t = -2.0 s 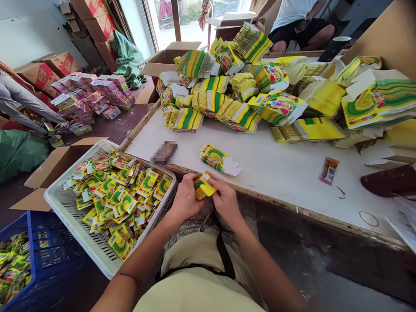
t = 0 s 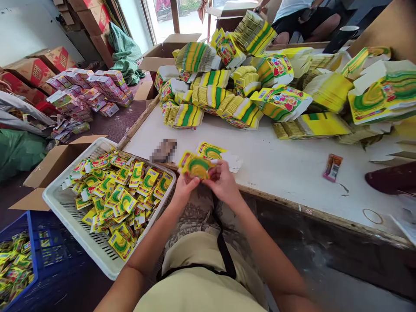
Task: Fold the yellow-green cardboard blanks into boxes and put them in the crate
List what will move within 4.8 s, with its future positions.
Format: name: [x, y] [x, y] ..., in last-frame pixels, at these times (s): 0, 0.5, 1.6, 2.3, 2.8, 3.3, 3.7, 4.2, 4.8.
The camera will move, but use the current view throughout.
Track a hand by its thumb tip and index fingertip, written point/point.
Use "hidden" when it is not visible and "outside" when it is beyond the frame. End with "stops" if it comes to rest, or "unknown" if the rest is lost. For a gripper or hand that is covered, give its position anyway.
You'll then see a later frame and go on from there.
yellow-green cardboard box: [197, 166] [195, 179] [196, 187] [205, 194] [204, 191] [201, 190] [202, 186] [142, 186] [136, 192]
left hand: [198, 178]/[197, 165] [197, 182]/[193, 172] [201, 203]/[195, 167] [209, 203]/[208, 180] [202, 197]/[197, 175] [201, 200]/[201, 181] [202, 198]/[200, 178] [153, 190]/[140, 171] [209, 186]/[208, 174]
right hand: [202, 178]/[212, 165] [199, 189]/[204, 187] [209, 188]/[199, 190] [208, 188]/[201, 176] [207, 191]/[199, 180] [205, 197]/[199, 193] [203, 195]/[199, 177] [219, 164]/[221, 155] [219, 162]/[219, 151]

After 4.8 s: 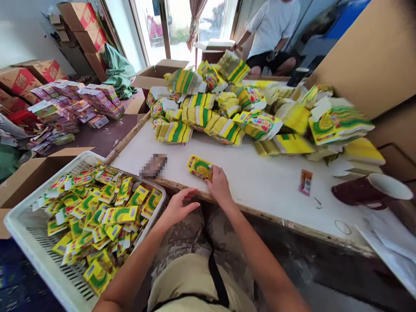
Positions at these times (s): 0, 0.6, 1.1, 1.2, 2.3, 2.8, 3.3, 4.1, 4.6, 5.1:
yellow-green cardboard box: [201, 168] [173, 177] [187, 186] [190, 182] [193, 201] [190, 197] [176, 196] hidden hidden hidden
yellow-green cardboard box: hidden [203, 169] [203, 169] [203, 169] [203, 169] [203, 169] [203, 169] [202, 171] [200, 169] [180, 184]
left hand: [199, 202]/[198, 190] [173, 176]/[180, 173] [179, 184]/[182, 185] [170, 184]/[182, 180] [195, 214]/[195, 187] [189, 206]/[188, 191] [176, 205]/[171, 191] [117, 199]/[110, 190] [124, 214]/[119, 213] [163, 213]/[155, 183]
right hand: [209, 177]/[208, 167] [178, 202]/[183, 184] [194, 188]/[190, 192] [200, 186]/[195, 187] [193, 200]/[190, 184] [197, 203]/[189, 196] [194, 200]/[194, 181] [210, 180]/[210, 173] [208, 180]/[206, 171] [187, 202]/[193, 181]

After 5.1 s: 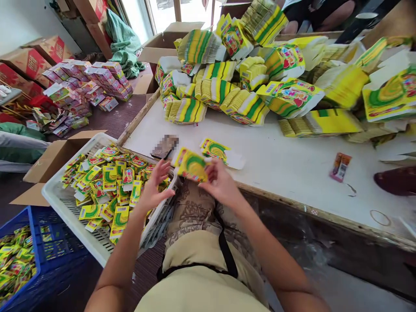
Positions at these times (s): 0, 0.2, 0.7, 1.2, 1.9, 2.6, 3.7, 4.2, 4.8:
yellow-green cardboard box: [192, 166] [178, 175] [175, 179] [190, 179] [204, 192] [197, 185] [111, 177] stops
yellow-green cardboard box: [216, 151] [216, 151] [216, 151] [216, 151] [216, 151] [216, 151] [214, 150] [192, 169] [191, 177]
left hand: [175, 194]/[166, 165] [169, 171]/[183, 162] [154, 182]/[178, 174] [163, 176]/[187, 177] [212, 204]/[208, 179] [197, 196]/[194, 179] [190, 194]/[188, 179] [199, 183]/[195, 166] [182, 184]/[191, 172]
right hand: [199, 183]/[206, 163] [189, 198]/[194, 178] [180, 202]/[183, 190] [211, 177]/[205, 177] [203, 183]/[198, 171] [200, 193]/[192, 184] [224, 163]/[224, 153] [201, 183]/[207, 168] [194, 191]/[200, 180]

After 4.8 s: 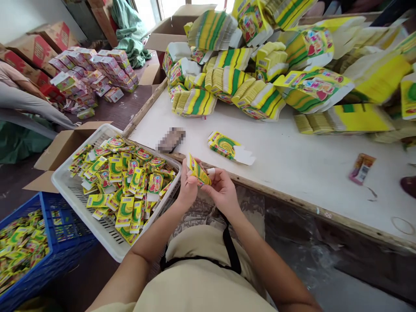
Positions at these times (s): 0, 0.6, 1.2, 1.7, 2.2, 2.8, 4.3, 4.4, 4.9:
yellow-green cardboard box: [199, 172] [200, 174] [203, 186] [204, 175] [210, 184] [210, 180] [206, 180] stops
left hand: [189, 178]/[198, 166] [206, 175]/[189, 146] [208, 196]/[207, 183] [211, 189]/[204, 174] [212, 195]/[215, 169] [210, 193]/[208, 167] [207, 194]/[208, 169] stops
right hand: [201, 186]/[207, 174] [211, 178]/[206, 175] [209, 186]/[200, 189] [215, 180]/[226, 158] [212, 176]/[207, 165] [204, 186]/[206, 165] [208, 185]/[202, 169] [209, 184]/[200, 171] [202, 191]/[198, 178]

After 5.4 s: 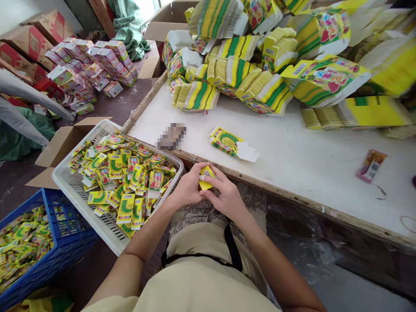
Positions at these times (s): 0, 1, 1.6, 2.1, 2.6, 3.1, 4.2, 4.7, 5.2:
yellow-green cardboard box: [207, 178] [207, 178] [207, 188] [206, 186] [203, 188] [209, 186] [208, 190] [210, 188] [205, 184]
left hand: [207, 192]/[210, 166] [206, 191]/[210, 165] [216, 198]/[208, 171] [213, 196]/[205, 170] [207, 194]/[201, 177] [208, 194]/[210, 169] [213, 198]/[210, 174] [210, 195]/[212, 173] [206, 194]/[203, 164]
right hand: [201, 190]/[199, 178] [204, 188]/[199, 177] [212, 195]/[200, 179] [213, 196]/[202, 184] [209, 200]/[195, 202] [210, 195]/[214, 169] [213, 184]/[206, 184] [221, 191]/[212, 190] [209, 193]/[204, 188]

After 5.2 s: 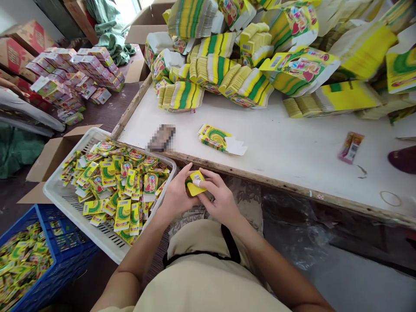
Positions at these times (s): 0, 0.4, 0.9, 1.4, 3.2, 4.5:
yellow-green cardboard box: [216, 138] [216, 138] [216, 138] [216, 138] [176, 164] [202, 185]
left hand: [199, 192]/[192, 163] [199, 193]/[201, 163] [201, 193]/[203, 163] [198, 186]/[196, 161] [175, 159]/[181, 159] [204, 192]/[202, 175]
right hand: [201, 192]/[195, 186] [204, 193]/[198, 193] [201, 196]/[194, 190] [200, 184]/[198, 162] [182, 184]/[186, 169] [204, 176]/[191, 171]

